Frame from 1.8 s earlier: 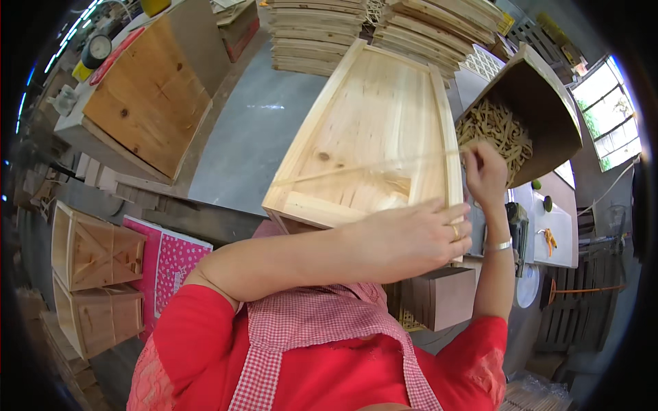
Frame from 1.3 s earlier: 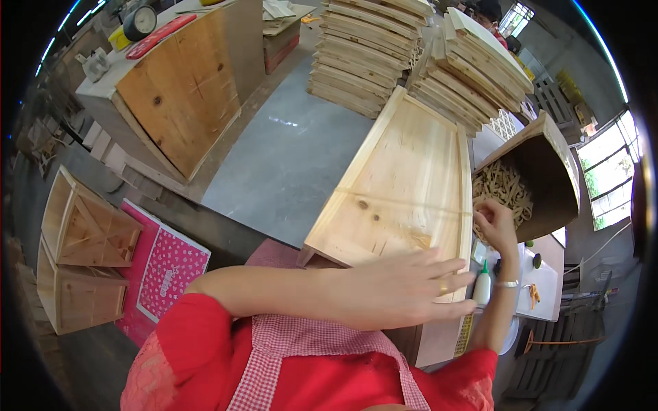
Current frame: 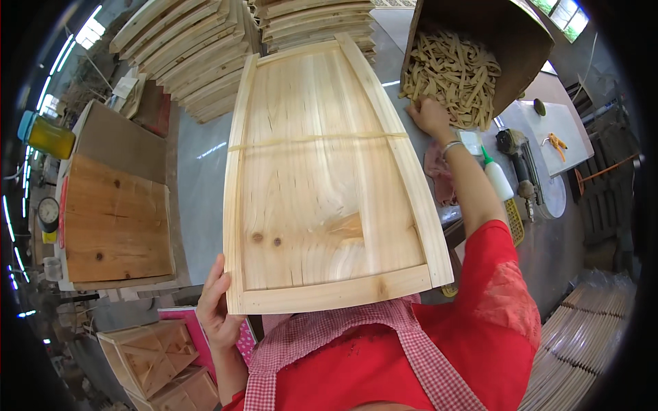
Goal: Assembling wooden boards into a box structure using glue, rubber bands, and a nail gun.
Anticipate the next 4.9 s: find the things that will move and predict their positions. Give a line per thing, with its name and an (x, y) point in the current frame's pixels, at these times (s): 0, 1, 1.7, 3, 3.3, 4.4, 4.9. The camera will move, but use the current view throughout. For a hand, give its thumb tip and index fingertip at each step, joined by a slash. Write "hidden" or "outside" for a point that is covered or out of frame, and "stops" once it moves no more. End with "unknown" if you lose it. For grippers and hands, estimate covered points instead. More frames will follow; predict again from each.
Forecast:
tapered wooden box: (324, 185) (317, 190) (317, 190) (354, 177) (354, 165) (326, 179) (249, 146)
tan rubber band: (319, 138) (319, 138) (319, 138) hidden (317, 80) (311, 121) (272, 197)
tan rubber band: hidden (440, 34) (436, 40) (343, 176) (359, 208) (343, 289) (281, 266)
left hand: (248, 311)/(226, 274) (203, 325)/(174, 277) (190, 304)/(144, 258) (269, 283)/(271, 267) (269, 294)/(276, 278) (222, 126)/(218, 137) (153, 210)/(161, 188)
right hand: (410, 108)/(421, 109) (442, 6)/(444, 9) (436, 19)/(435, 13) (424, 242)/(426, 240) (434, 257)/(427, 257) (353, 84)/(373, 84) (304, 149)/(325, 97)

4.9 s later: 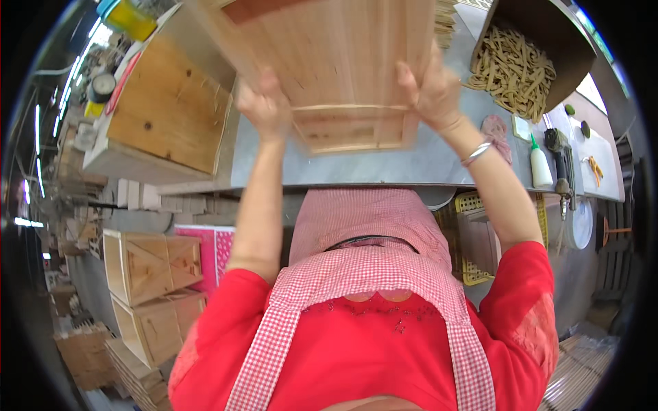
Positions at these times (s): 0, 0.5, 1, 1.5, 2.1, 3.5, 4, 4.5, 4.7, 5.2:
tapered wooden box: (339, 62) (314, 61) (291, 62) (361, 48) (362, 36) (383, 48) (372, 61) (385, 52) (370, 38) (311, 21)
tan rubber band: (350, 107) (348, 125) (338, 148) (347, 131) (344, 118) (385, 101) (353, 98) (338, 109) (316, 109) (247, 57)
tan rubber band: (355, 146) (380, 140) (360, 159) (468, 75) (308, 163) (329, 171) (330, 179) (310, 153) (267, 126) hidden
left hand: (260, 55)/(260, 56) (266, 84)/(268, 103) unknown
right hand: (403, 53)/(426, 23) (404, 84)/(433, 40) (409, 83)/(401, 101) (432, 56)/(429, 72) outside unknown

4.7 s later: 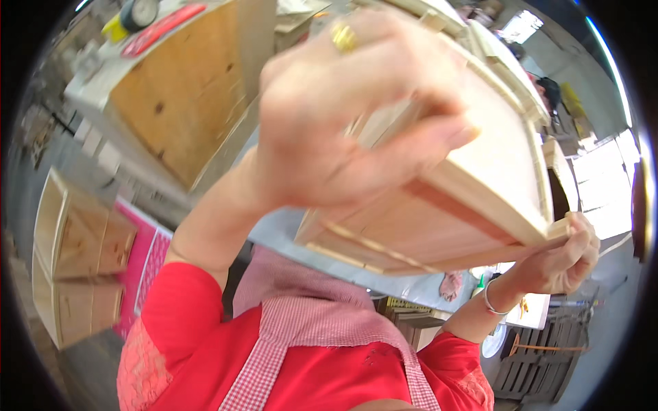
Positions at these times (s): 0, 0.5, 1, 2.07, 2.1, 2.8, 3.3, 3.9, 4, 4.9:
tapered wooden box: (437, 185) (379, 114) (473, 142) (430, 142) (428, 140) (417, 157) (424, 156) (402, 137) (378, 147) (424, 148)
tan rubber band: (375, 248) (307, 116) hidden hidden hidden hidden hidden hidden hidden hidden
left hand: (438, 124)/(445, 90) (513, 143)/(459, 139) (453, 80)/(443, 72) (407, 9)/(415, 40) (396, 4)/(404, 35) outside/(370, 24) (413, 18)/(419, 44) outside/(374, 30) outside/(372, 24) (420, 16)/(413, 30)
right hand: (581, 237)/(573, 225) (432, 63)/(426, 49) (568, 244)/(555, 239) (556, 154)/(539, 159) (560, 174)/(543, 180) (518, 96)/(513, 119) (521, 105)/(511, 119) (501, 103)/(489, 107) (489, 149)/(485, 150) (510, 190)/(509, 194)

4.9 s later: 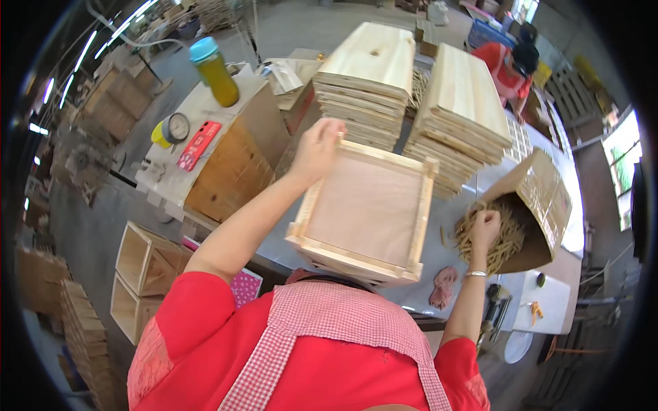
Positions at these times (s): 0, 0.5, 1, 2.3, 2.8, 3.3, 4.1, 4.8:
tan rubber band: (479, 209) (378, 196) (388, 137) (358, 254) (359, 249) (345, 240) (326, 239) (334, 233)
left hand: (338, 125)/(343, 129) (348, 202)/(352, 192) (314, 142)/(305, 142) (296, 229)/(282, 217) (305, 172)/(315, 159) (320, 166)/(326, 148) (266, 176)/(299, 178) (310, 154)/(317, 153)
right hand: (482, 211)/(483, 214) (378, 234)/(378, 227) (460, 173)/(470, 187) (416, 279)/(433, 286) (449, 236)/(452, 216) (425, 211)/(434, 186) (402, 264)/(402, 252) (419, 203)/(431, 174)

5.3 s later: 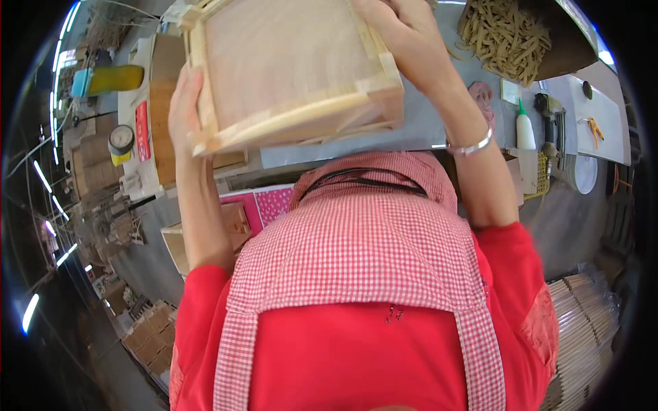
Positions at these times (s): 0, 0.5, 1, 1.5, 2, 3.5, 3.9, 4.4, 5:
tapered wooden box: (293, 72) (297, 71) (289, 85) (364, 93) (366, 91) (336, 88) (342, 81) (355, 70) (349, 79)
tan rubber band: hidden hidden (331, 125) (348, 69) (343, 85) hidden hidden hidden (332, 75)
tan rubber band: (293, 125) (294, 107) (214, 89) (264, 86) (257, 91) hidden hidden hidden (254, 111)
pneumatic nail gun: (549, 120) (549, 120) (549, 120) (549, 120) (549, 120) (538, 109) (553, 120) (580, 144) (533, 143)
left hand: (194, 68)/(208, 52) (199, 122)/(225, 101) (221, 122)/(254, 96) (289, 147)/(301, 146) (254, 124)/(252, 118) (431, 126)/(434, 115) (450, 108)/(443, 103) (469, 109)/(465, 104) (459, 113)/(456, 106)
right hand: outside (418, 86)/(408, 68) (348, 105)/(356, 83) (324, 135)/(324, 121) (468, 170)/(472, 162) (541, 129)/(547, 123) (538, 123)/(552, 114) (515, 108)/(529, 84) (520, 166)/(526, 155)

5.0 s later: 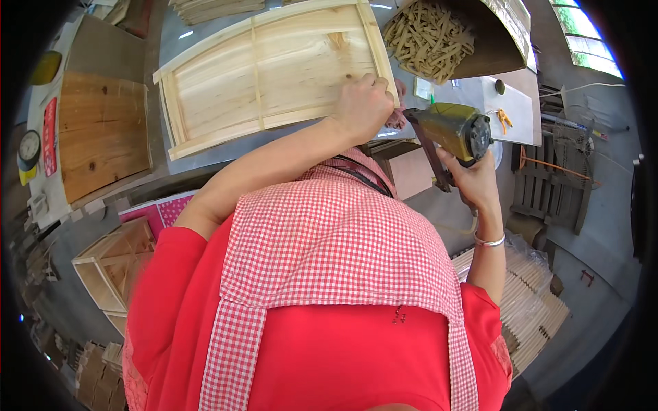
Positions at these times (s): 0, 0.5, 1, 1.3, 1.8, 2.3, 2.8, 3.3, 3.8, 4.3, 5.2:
tapered wooden box: (272, 77) (271, 78) (270, 80) (270, 80) (267, 82) (271, 79) (300, 68) (283, 64) (306, 26) (305, 9) (309, 10)
tan rubber band: (256, 72) (257, 74) (259, 75) (262, 77) (260, 78) (261, 73) (270, 68) (251, 63) hidden hidden hidden
pneumatic nail gun: (450, 134) (444, 125) (440, 125) (426, 123) (420, 122) (463, 124) (474, 119) (469, 105) (476, 122) stops
left hand: (381, 110)/(379, 104) (391, 118)/(383, 104) (363, 115)/(361, 101) (348, 113)/(349, 104) (346, 111)/(348, 106) (345, 112)/(347, 103) (345, 108)/(332, 89) (363, 49)/(335, 11) (189, 34)/outside outside outside
right hand: (442, 154)/(446, 144) (436, 146)/(440, 135) (430, 147)/(438, 140) (415, 148)/(421, 133) (409, 149)/(416, 136) (453, 140)/(456, 140) (469, 138)/(477, 126) (459, 109)/(469, 105) (438, 30)/(407, 0) outside outside

